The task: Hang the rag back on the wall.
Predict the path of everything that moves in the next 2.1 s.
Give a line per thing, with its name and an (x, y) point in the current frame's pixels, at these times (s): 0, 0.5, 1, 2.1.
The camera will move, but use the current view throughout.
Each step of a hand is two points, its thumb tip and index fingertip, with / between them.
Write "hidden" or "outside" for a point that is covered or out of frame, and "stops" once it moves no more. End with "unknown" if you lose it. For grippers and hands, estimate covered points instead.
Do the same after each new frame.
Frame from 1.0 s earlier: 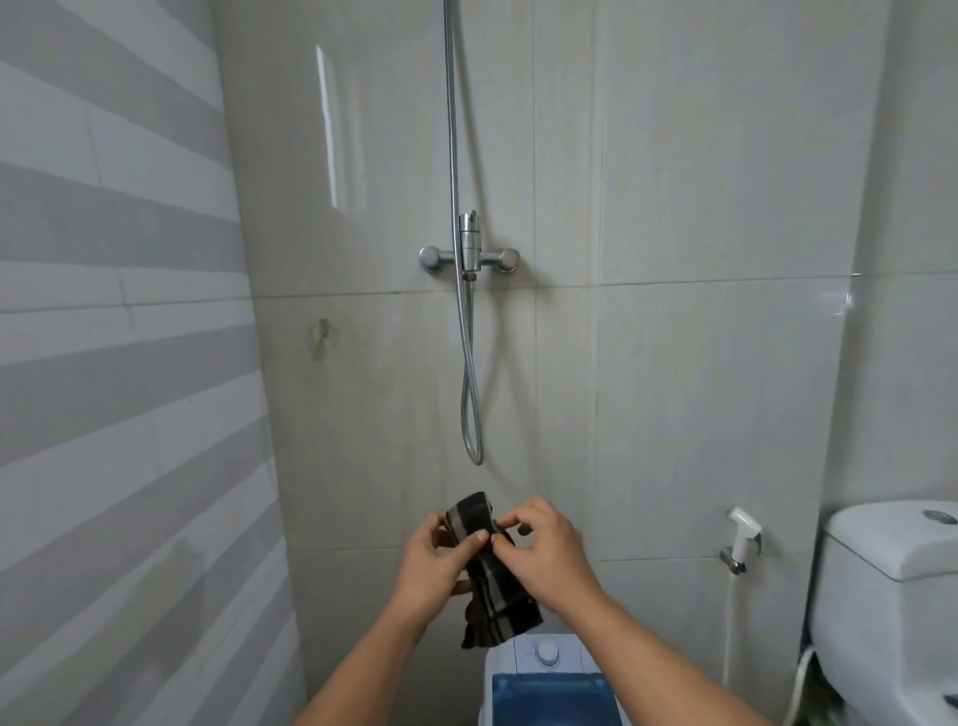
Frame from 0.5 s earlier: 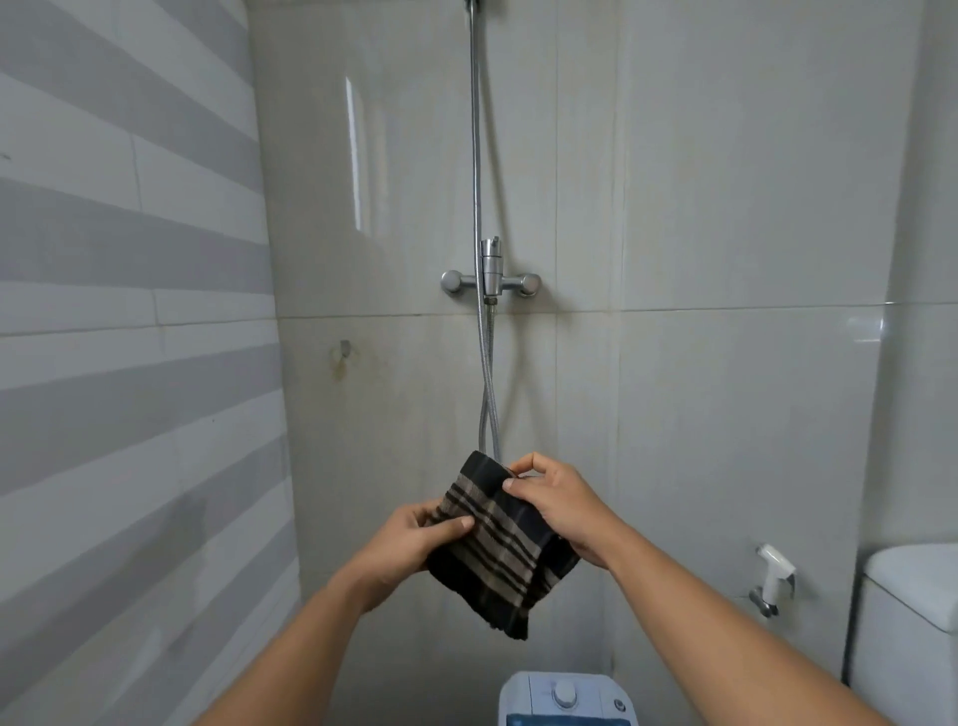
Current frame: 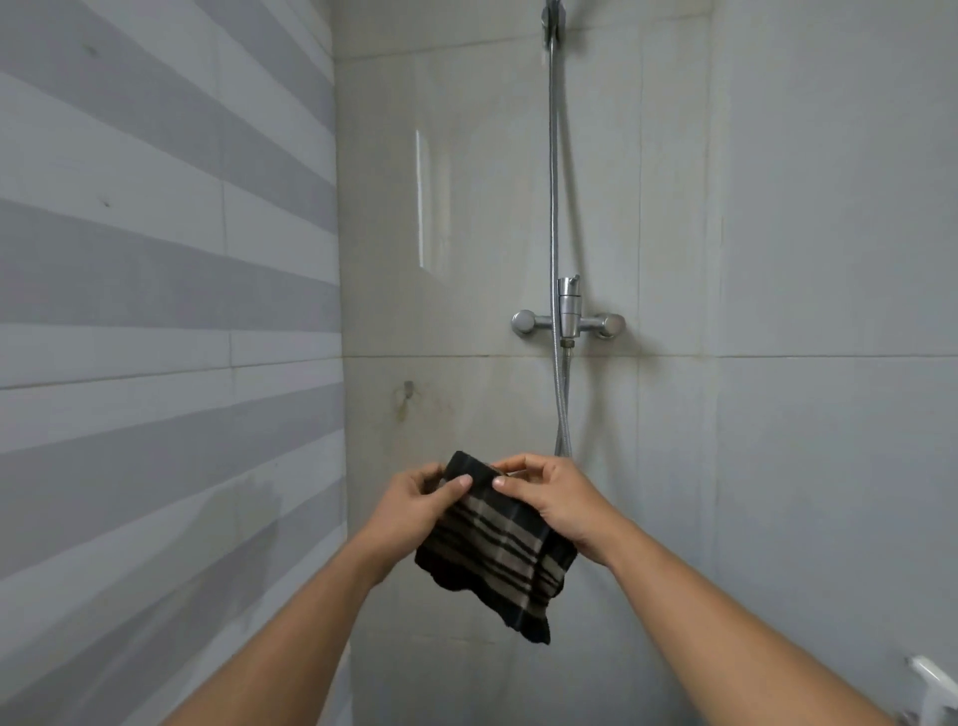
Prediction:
dark plaid rag: (495, 546) (419, 465) (410, 427) (408, 425)
left hand: (472, 474)/(477, 479) (394, 434)/(392, 409) (393, 399)/(394, 393) (394, 421)/(392, 399)
right hand: (495, 482)/(492, 473) (431, 430)/(424, 428) (418, 392)/(418, 391) (425, 413)/(421, 390)

